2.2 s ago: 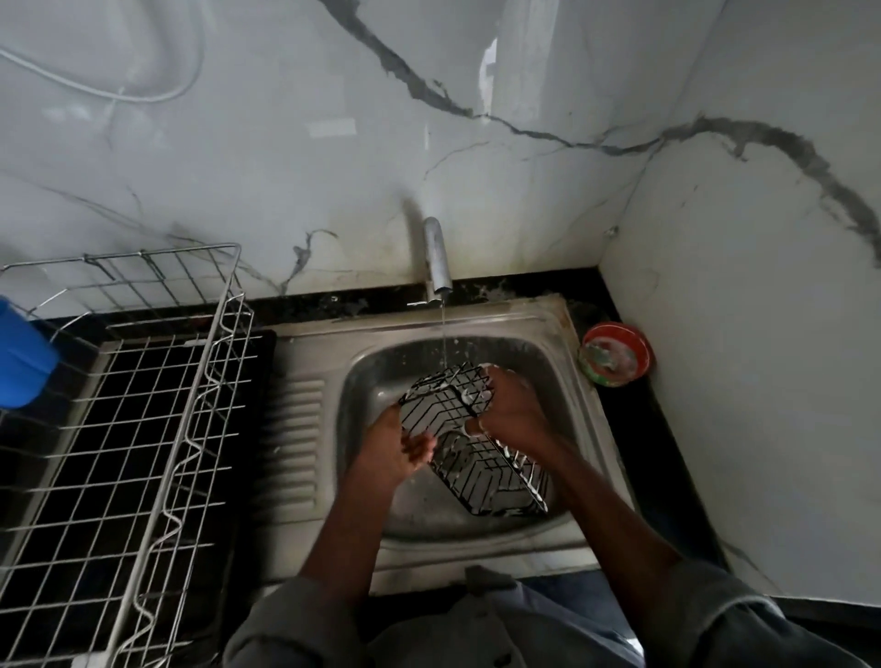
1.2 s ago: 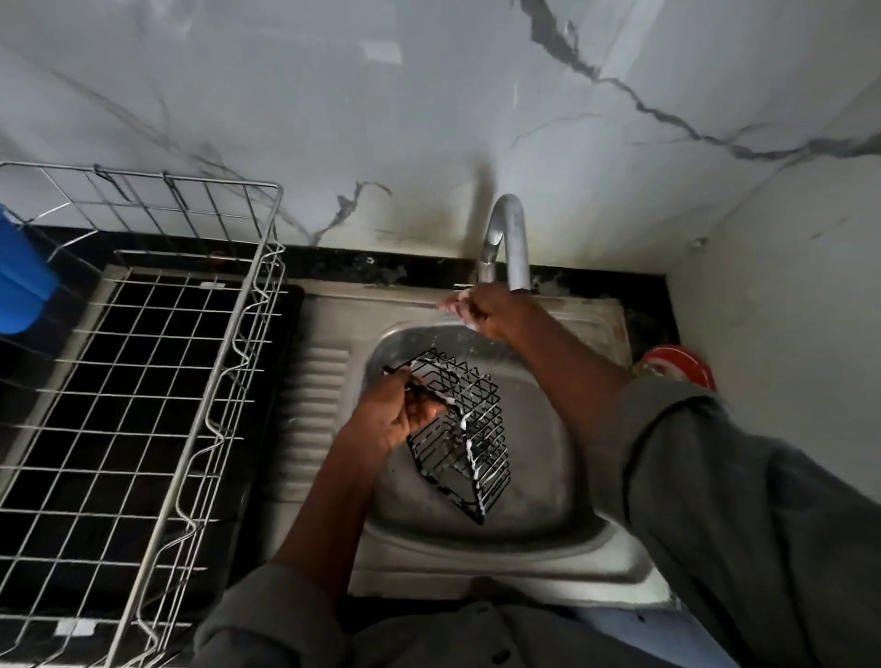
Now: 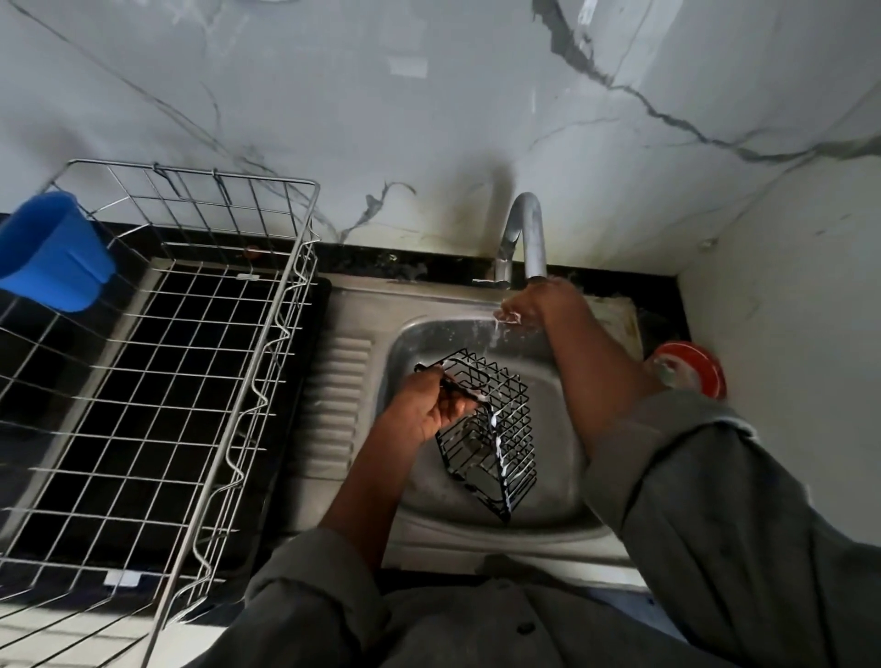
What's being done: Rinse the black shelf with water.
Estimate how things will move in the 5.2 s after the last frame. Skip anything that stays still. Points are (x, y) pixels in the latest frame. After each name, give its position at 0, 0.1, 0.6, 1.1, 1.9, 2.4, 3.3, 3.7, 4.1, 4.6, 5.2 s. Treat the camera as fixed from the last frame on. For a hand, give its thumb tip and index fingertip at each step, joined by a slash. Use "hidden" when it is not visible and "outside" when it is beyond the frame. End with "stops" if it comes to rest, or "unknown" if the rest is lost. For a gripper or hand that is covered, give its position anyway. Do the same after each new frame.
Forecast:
black wire shelf basket: (483, 431) (485, 429) (488, 431) (490, 423) (525, 385) (545, 361) (512, 376) (494, 366) (496, 384) (522, 380) (550, 384)
left hand: (439, 375)/(455, 387) (442, 373)/(456, 385) (440, 380)/(456, 391) (453, 367)/(465, 380) (530, 300)/(528, 334) (519, 314)/(515, 315) (452, 341)/(459, 329) (436, 332)/(443, 332) (450, 328)/(468, 336) (489, 359)/(503, 353) (547, 371)/(550, 359)
right hand: (510, 301)/(532, 303) (512, 303)/(535, 303) (504, 288)/(502, 300) (496, 318)/(493, 317) (553, 344)/(561, 343) (602, 331)/(602, 345) (551, 343)/(554, 352) (530, 340)/(530, 347) (517, 355)/(526, 361) (545, 359)/(556, 345) (551, 332)/(572, 333)

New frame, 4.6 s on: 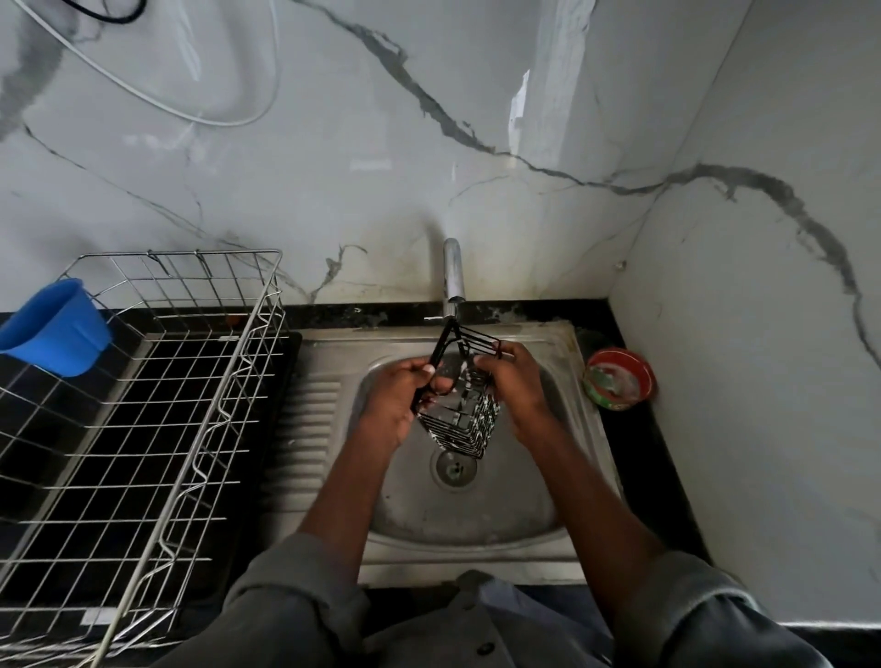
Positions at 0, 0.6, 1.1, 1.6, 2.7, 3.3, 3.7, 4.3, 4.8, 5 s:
black wire shelf basket: (461, 388) (486, 389) (472, 373) (494, 363) (523, 374) (510, 371) (514, 373) (539, 370) (525, 377) (510, 379)
left hand: (431, 374)/(441, 367) (482, 378)/(484, 368) (479, 388)/(476, 377) (433, 417)/(439, 413) (447, 386)/(457, 368) (428, 375)/(436, 360) (427, 374)/(436, 361) (464, 351)/(466, 354) (445, 359)/(449, 357) (433, 367)/(438, 364)
right hand: (478, 367)/(486, 355) (473, 340)/(502, 346) (455, 345)/(491, 348) (501, 337)/(532, 321) (535, 339)/(568, 319) (548, 370)/(558, 328) (552, 375)/(561, 329) (574, 371)/(592, 326) (569, 377)/(575, 334) (551, 372)/(558, 334)

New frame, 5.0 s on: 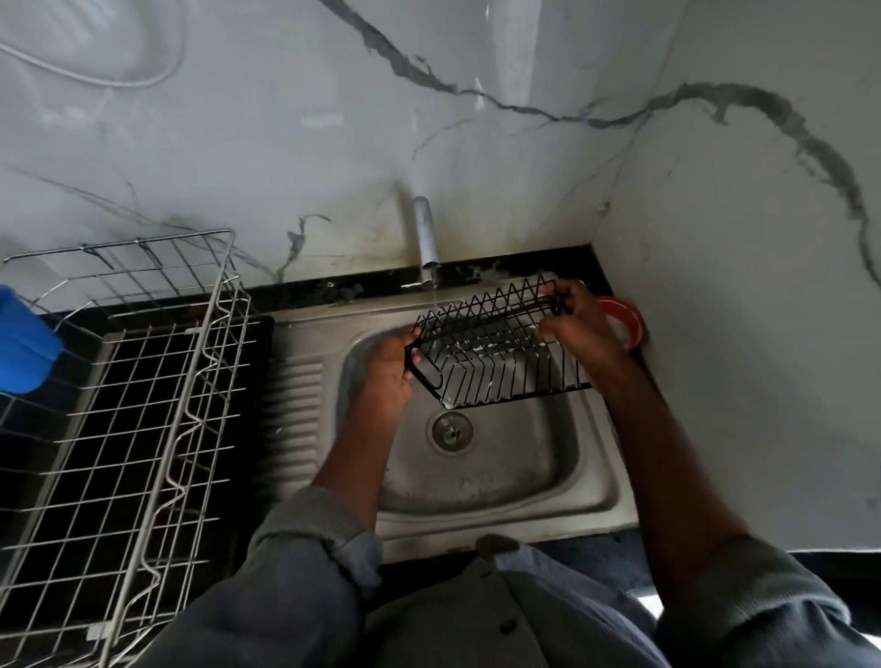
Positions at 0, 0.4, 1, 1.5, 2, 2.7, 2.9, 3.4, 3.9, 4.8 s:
black wire shelf basket: (496, 343) (464, 351) (424, 335) (473, 324) (457, 328) (476, 326) (490, 322) (500, 304) (509, 321) (421, 342)
left hand: (414, 339)/(420, 335) (391, 342)/(389, 339) (354, 320)/(350, 316) (402, 304)/(397, 295) (386, 305)/(380, 297) (403, 300)/(398, 295) (417, 300)/(415, 295) (420, 288)/(423, 288) (419, 304)/(427, 300) (346, 333)/(348, 332)
right hand: (538, 332)/(542, 292) (531, 327)/(519, 297) (495, 304)/(487, 278) (550, 293)/(542, 267) (532, 295)/(519, 274) (558, 293)/(543, 273) (570, 280)/(565, 259) (574, 260)/(572, 246) (599, 280)/(593, 257) (490, 304)/(477, 275)

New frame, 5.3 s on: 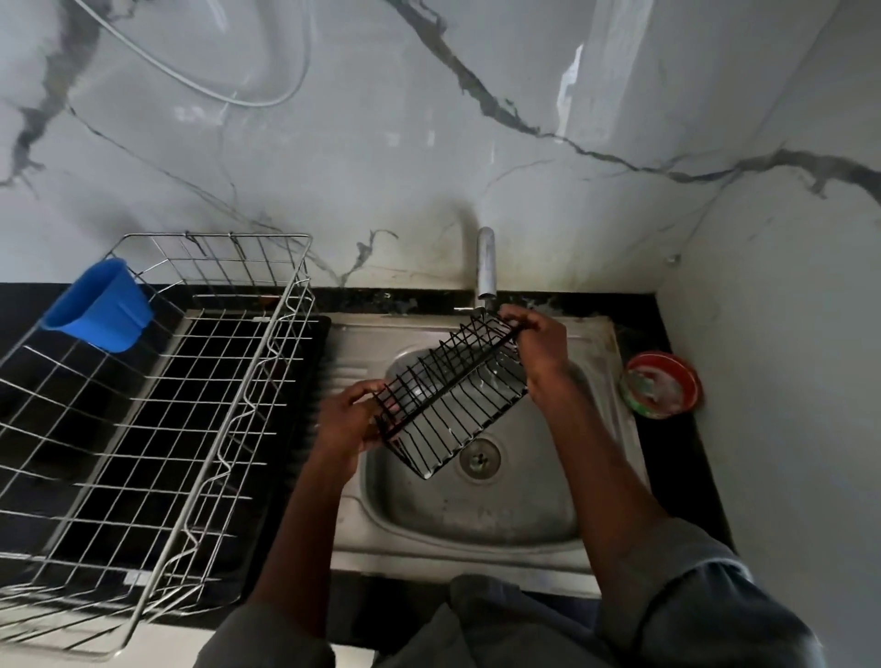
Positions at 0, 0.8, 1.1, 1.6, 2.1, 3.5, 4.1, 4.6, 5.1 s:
black wire shelf basket: (449, 393) (485, 389) (505, 393) (509, 405) (503, 419) (456, 418) (459, 416) (442, 407) (485, 419)
left hand: (388, 406)/(394, 392) (421, 404)/(435, 389) (412, 396)/(428, 397) (465, 382)/(476, 402) (462, 406)/(467, 404) (395, 383)/(409, 395) (424, 395)/(416, 399) (409, 392)/(396, 390) (440, 388)/(443, 400)
right hand: (513, 327)/(507, 307) (514, 357)/(504, 349) (545, 366)/(529, 356) (562, 379)/(553, 378) (527, 373)/(534, 385) (489, 374)/(498, 385) (488, 370)/(488, 378) (472, 359)/(472, 357) (514, 373)/(515, 370)

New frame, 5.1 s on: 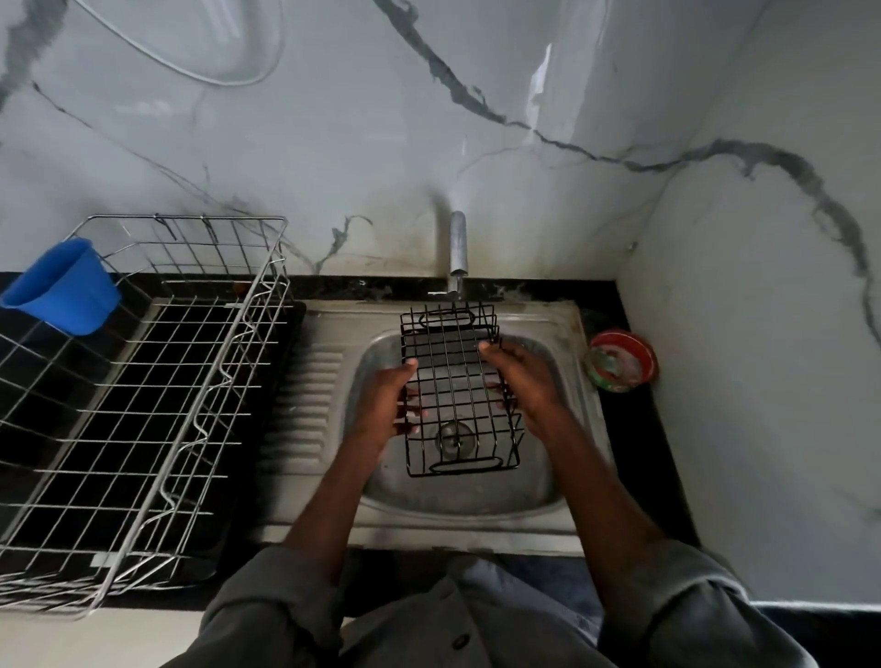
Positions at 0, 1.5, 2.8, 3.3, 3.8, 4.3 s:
black wire shelf basket: (458, 390) (495, 394) (495, 364) (507, 335) (473, 346) (480, 363)
left hand: (415, 361)/(418, 374) (454, 357)/(456, 369) (442, 326)/(458, 344) (436, 324)/(456, 342) (429, 345)/(434, 354) (426, 354)/(428, 358)
right hand: (486, 345)/(487, 344) (525, 347)/(531, 358) (533, 314)/(543, 338) (558, 312)/(563, 334) (497, 327)/(522, 353) (522, 335)/(530, 344)

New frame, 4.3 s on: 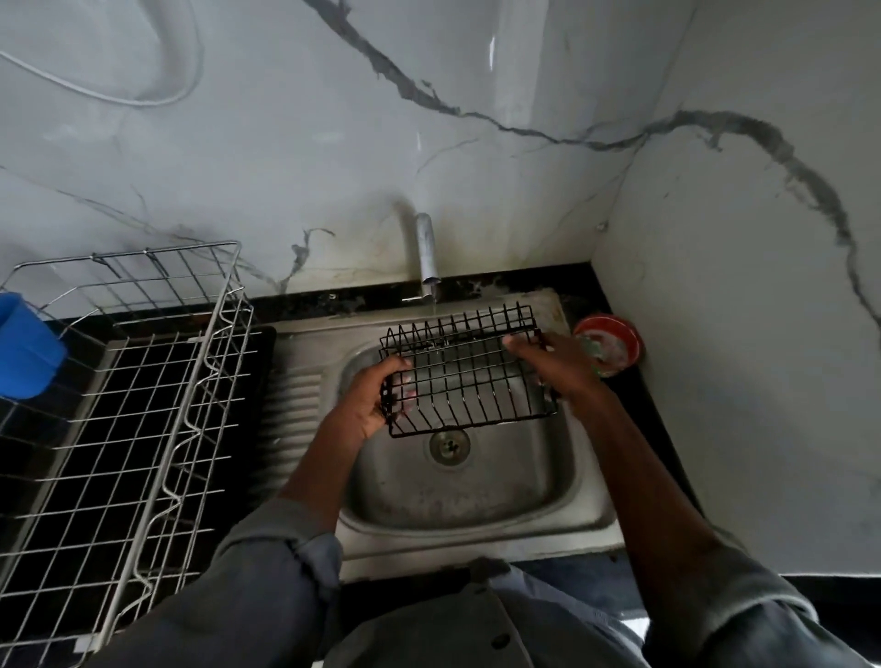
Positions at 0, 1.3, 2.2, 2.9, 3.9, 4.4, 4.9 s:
black wire shelf basket: (467, 370) (497, 356) (443, 349) (477, 340) (500, 337) (492, 332) (526, 321)
left hand: (409, 366)/(412, 370) (417, 317)/(433, 331) (359, 329)/(368, 337) (403, 326)/(407, 331) (410, 340)/(430, 344) (415, 339)/(428, 341) (440, 326)/(448, 328)
right hand: (507, 337)/(516, 345) (557, 315)/(571, 339) (505, 308)/(500, 319) (556, 280)/(544, 322) (593, 278)/(583, 319) (556, 280)/(582, 305) (574, 297)/(600, 310)

